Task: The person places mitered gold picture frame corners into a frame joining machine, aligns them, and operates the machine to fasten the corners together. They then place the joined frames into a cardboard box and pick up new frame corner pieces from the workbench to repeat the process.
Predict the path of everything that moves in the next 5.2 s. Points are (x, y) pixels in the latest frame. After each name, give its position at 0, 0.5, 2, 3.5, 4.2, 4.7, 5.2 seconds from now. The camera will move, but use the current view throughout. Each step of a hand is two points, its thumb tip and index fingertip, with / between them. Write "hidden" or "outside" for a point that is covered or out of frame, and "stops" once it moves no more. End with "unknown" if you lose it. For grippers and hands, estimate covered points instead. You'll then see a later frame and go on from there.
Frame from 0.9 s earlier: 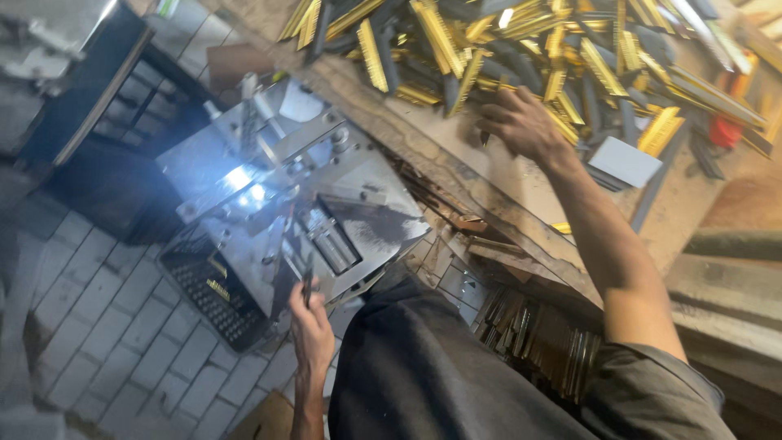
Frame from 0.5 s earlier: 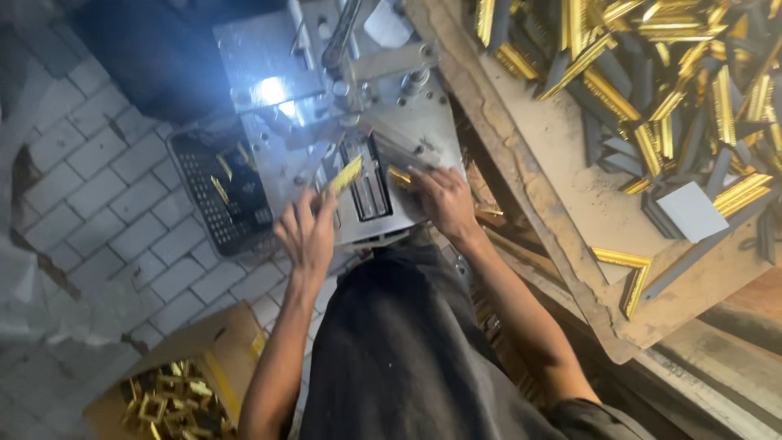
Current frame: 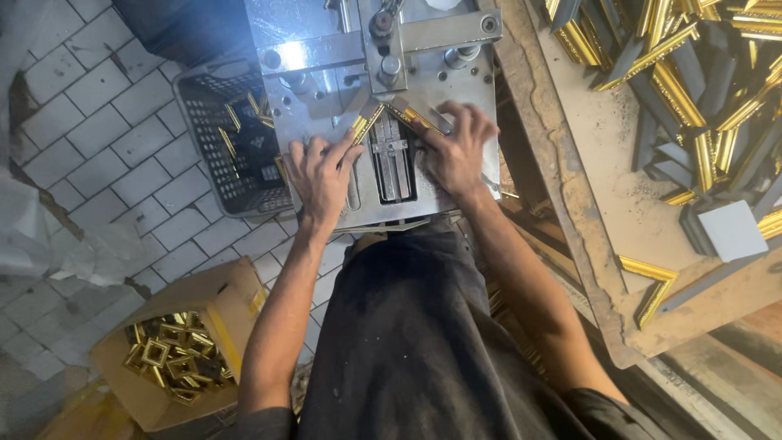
gold mitered frame piece: (363, 126) (366, 130) (359, 142) stops
gold mitered frame piece: (413, 121) (412, 123) (401, 140) stops
white square backing card: (732, 230) (732, 230) (719, 234) (746, 214) stops
left hand: (362, 152)/(353, 134) (359, 153)/(351, 138) (326, 141)/(314, 130) (317, 144)/(310, 138) stops
right hand: (428, 146)/(419, 130) (417, 147)/(413, 126) (695, 240)/(704, 243) (694, 235)/(721, 237) (707, 244)/(743, 247) (721, 246)/(728, 245) (745, 245)/(746, 250)

